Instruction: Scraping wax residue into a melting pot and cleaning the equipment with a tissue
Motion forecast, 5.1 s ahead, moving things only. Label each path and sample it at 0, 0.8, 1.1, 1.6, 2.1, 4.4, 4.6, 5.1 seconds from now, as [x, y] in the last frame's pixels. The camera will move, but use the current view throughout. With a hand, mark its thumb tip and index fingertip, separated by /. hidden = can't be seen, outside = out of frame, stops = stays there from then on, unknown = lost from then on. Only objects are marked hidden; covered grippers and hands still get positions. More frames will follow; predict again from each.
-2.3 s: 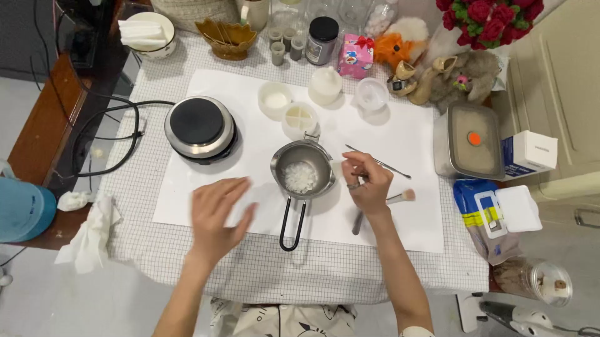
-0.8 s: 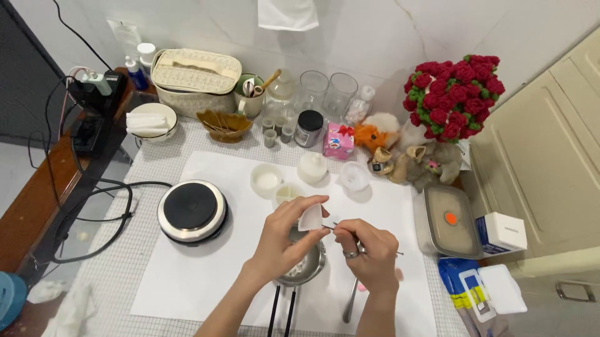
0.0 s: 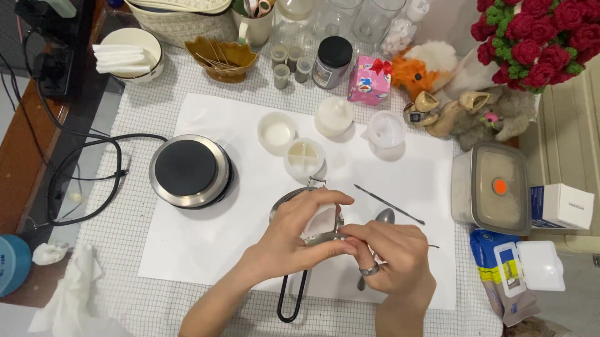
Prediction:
translucent white wax chunk: [321, 221] [314, 224] [314, 225] [317, 230] [317, 236] [305, 220] [302, 215] [317, 207]
thin metal scraper with flat blade: [349, 238] [347, 236] [345, 236] [345, 241] [345, 244] hidden hidden [346, 226]
left hand: [355, 247]/[348, 205] [346, 238]/[339, 210] [344, 238]/[339, 209] [343, 243]/[343, 211] [345, 247]/[342, 218] [303, 220]/[314, 219] [312, 218]/[316, 215] [337, 223]/[347, 185]
right hand: [352, 238]/[345, 233] [351, 236]/[343, 228] [350, 236]/[340, 229] [349, 242]/[339, 232] [349, 242]/[339, 237] [428, 321]/outside [443, 290]/outside [355, 227]/[344, 220]

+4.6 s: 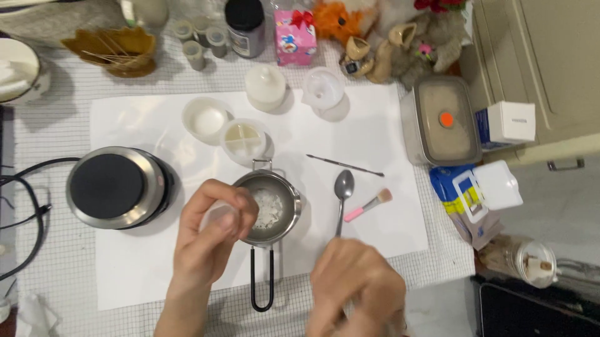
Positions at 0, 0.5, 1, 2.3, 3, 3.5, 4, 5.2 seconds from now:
translucent white wax chunk: [221, 217] [233, 204] [236, 199] [245, 214] [244, 209] [242, 215] [237, 217] [224, 224]
thin metal scraper with flat blade: hidden [283, 210] [288, 210] [288, 205] [290, 211] [289, 213] [287, 214] [272, 206]
left hand: [231, 219]/[241, 211] [256, 218]/[262, 170] [271, 214]/[262, 171] [274, 207]/[276, 189] [279, 213]/[270, 178] [279, 214]/[273, 189] [275, 214]/[267, 190] [263, 210]/[261, 201]
right hand: [363, 278]/[320, 336] [294, 209]/[280, 204] [291, 207]/[283, 194] [324, 193]/[288, 192] [298, 203]/[287, 197] [305, 199]/[286, 199] [319, 199]/[283, 197] [313, 201]/[271, 189]

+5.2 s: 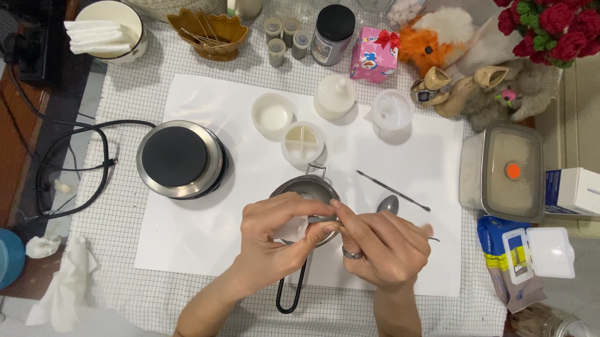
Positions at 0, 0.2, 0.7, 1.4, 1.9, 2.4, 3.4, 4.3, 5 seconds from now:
translucent white wax chunk: [292, 228] [289, 229] [289, 227] [300, 217] [308, 210] [311, 220] [311, 227] [312, 223] [315, 230]
thin metal scraper with flat blade: [332, 220] [327, 220] [353, 225] [384, 232] [338, 227] [342, 234] [346, 230] [348, 237] [351, 236]
left hand: [334, 225]/[332, 215] [332, 222]/[329, 216] [322, 221]/[330, 210] [325, 224]/[315, 191] [338, 245]/[332, 191] [339, 241]/[340, 204] [343, 233]/[341, 212] [341, 238]/[344, 206] [347, 239]/[346, 216]
right hand: [373, 226]/[337, 204] [338, 218]/[334, 198] [330, 226]/[310, 210] [387, 248]/[331, 204] [345, 228]/[338, 222] [346, 233]/[337, 222] [380, 229]/[346, 219] [357, 228]/[340, 223] [381, 228]/[348, 224]

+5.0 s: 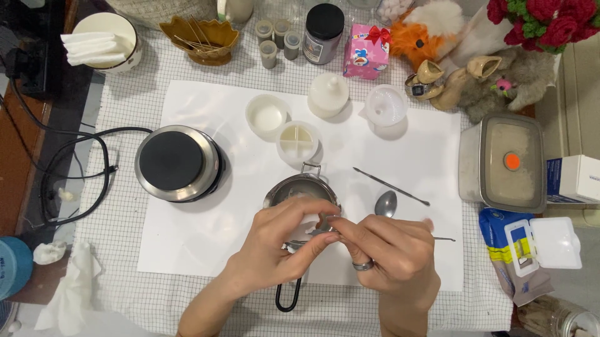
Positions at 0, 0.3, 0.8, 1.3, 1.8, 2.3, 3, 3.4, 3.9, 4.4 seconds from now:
translucent white wax chunk: [304, 227] [301, 230] [289, 212] [294, 221] [291, 229] [280, 225] [285, 217] [290, 203] [305, 206] [303, 216]
thin metal scraper with flat blade: [341, 232] [340, 230] [332, 229] [330, 228] [323, 221] [313, 216] [355, 232] [380, 241] [346, 229] [328, 232]
left hand: [336, 235]/[334, 213] [336, 232]/[335, 218] [325, 226]/[315, 189] [326, 233]/[327, 202] [328, 228]/[328, 214] [317, 214]/[315, 210] [315, 221]/[300, 203] [313, 213]/[285, 183] [314, 219]/[320, 184] [318, 240]/[324, 201]
right hand: [371, 224]/[338, 221] [373, 221]/[338, 218] [332, 226]/[324, 217] [345, 219]/[329, 221] [339, 217]/[332, 217] [350, 211]/[324, 204] [356, 231]/[324, 203] [375, 242]/[333, 212] [356, 224]/[345, 221] [333, 235]/[328, 226]

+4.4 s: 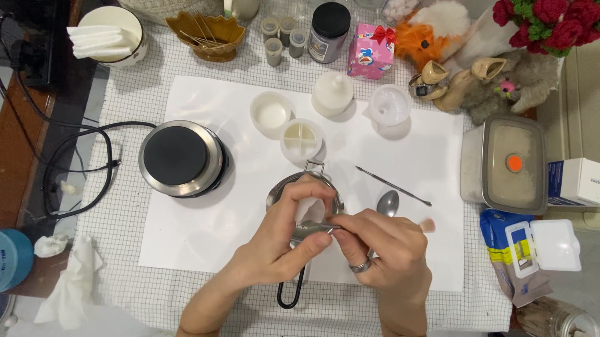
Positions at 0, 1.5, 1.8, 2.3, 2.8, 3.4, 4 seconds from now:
translucent white wax chunk: [310, 210] [305, 222] [298, 214] [300, 204] [303, 209] [301, 208] [301, 220]
thin metal scraper with flat blade: [334, 227] [326, 235] [317, 221] [321, 223] [322, 226] [318, 233] [319, 233]
left hand: [326, 234]/[331, 196] [325, 237]/[315, 212] [315, 221]/[311, 206] [318, 223]/[313, 172] [317, 228]/[313, 194] [321, 239]/[309, 188] [316, 239]/[311, 205]
right hand: [340, 230]/[334, 221] [336, 240]/[328, 231] [328, 223]/[330, 225] [328, 228]/[321, 223] [330, 229]/[325, 226] [323, 235]/[316, 227] [321, 236]/[323, 232]

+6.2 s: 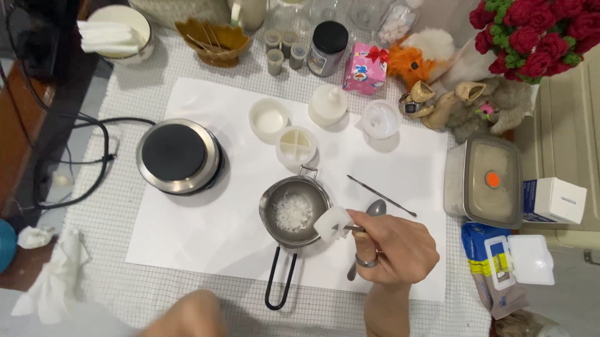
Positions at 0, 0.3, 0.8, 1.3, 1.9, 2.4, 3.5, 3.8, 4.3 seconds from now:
translucent white wax chunk: [332, 224] [313, 230] [301, 208] [298, 209] [296, 215] [294, 213] [300, 211] stops
thin metal scraper with flat blade: [357, 228] [333, 229] [340, 213] [332, 212] [328, 216] [322, 217] [345, 226] [345, 227] [335, 227]
left hand: outside/[281, 214] [326, 261]/[328, 203] [304, 220]/[314, 192] [297, 226]/[318, 194] [292, 233]/[313, 207] [291, 230]/[311, 205] [329, 229]/[324, 227] [310, 232]/[327, 191] [313, 254]/[319, 204]
right hand: [363, 234]/[353, 213] [343, 232]/[343, 217] [346, 215]/[340, 213] [342, 213]/[337, 211] [332, 221]/[330, 212] [326, 220]/[327, 211] [357, 225]/[355, 224] [350, 227]/[345, 220] [337, 230]/[334, 222]

